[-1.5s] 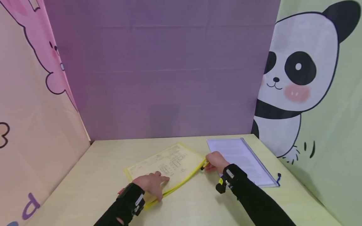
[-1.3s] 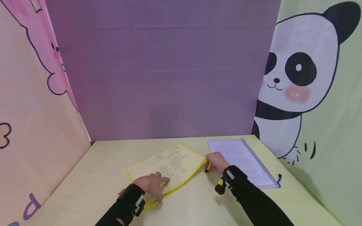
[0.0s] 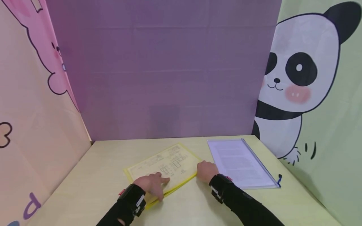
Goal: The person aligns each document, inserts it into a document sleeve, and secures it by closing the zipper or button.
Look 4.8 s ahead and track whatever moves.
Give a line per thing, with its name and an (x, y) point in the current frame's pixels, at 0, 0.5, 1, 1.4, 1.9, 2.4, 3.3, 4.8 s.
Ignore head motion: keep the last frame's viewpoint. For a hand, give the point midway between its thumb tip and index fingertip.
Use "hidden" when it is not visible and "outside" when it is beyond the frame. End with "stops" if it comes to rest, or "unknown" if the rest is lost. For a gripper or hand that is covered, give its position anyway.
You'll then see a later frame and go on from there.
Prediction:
yellow zippered document sleeve: (167, 171) (166, 171) (166, 171) (167, 171) (169, 176) (171, 177) (172, 176) (173, 171)
left hand: (167, 190) (169, 189) (170, 190) (170, 190) (178, 189) (182, 191) (182, 191) (183, 185)
right hand: (202, 172) (199, 174) (198, 174) (194, 179) (198, 175) (199, 170) (198, 185) (199, 172)

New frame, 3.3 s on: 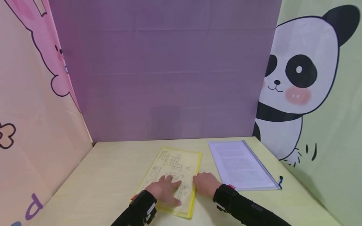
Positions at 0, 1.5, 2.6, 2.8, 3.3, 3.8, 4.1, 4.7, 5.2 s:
yellow zippered document sleeve: (173, 178) (174, 172) (174, 172) (174, 172) (174, 172) (174, 172) (174, 173) (173, 167) (171, 166)
right hand: (199, 186) (200, 174) (201, 180) (202, 182) (203, 186) (203, 188) (203, 188) (200, 182) (199, 180)

